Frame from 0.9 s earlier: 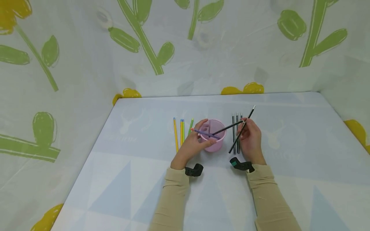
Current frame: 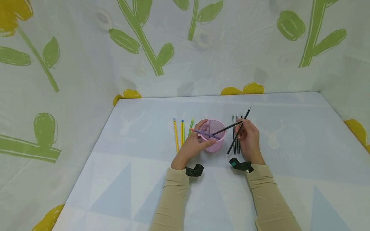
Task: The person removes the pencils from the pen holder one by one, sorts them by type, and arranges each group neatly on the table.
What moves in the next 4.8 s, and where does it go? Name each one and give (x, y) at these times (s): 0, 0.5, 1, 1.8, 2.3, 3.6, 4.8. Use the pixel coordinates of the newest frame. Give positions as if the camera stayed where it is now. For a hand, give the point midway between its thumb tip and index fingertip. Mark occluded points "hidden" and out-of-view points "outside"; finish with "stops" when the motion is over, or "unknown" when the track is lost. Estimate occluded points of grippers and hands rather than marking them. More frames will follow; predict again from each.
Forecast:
black striped pencil: (239, 131) (240, 131) (243, 131) (250, 133) (247, 134) stops
purple pencil with pink eraser: (206, 134) (206, 134) (206, 134) (206, 134) (206, 134) (206, 134) (190, 123)
right hand: (240, 121) (240, 121) (243, 118) (249, 124) (248, 124) (234, 121) (214, 129)

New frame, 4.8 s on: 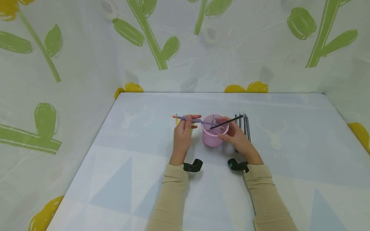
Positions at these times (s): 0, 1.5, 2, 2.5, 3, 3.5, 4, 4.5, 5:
purple pencil with pink eraser: (194, 120) (196, 131) (196, 130) (200, 124) stops
left hand: (193, 117) (197, 131) (198, 123) (211, 127) stops

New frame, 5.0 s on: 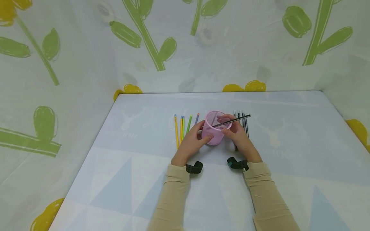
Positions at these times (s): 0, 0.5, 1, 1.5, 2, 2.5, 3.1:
black striped pencil: (231, 121) (231, 121) (231, 121) (231, 121) (231, 121) (224, 123) (247, 117)
right hand: (222, 123) (217, 126) (215, 126) (215, 127) (216, 129) (221, 125) (253, 114)

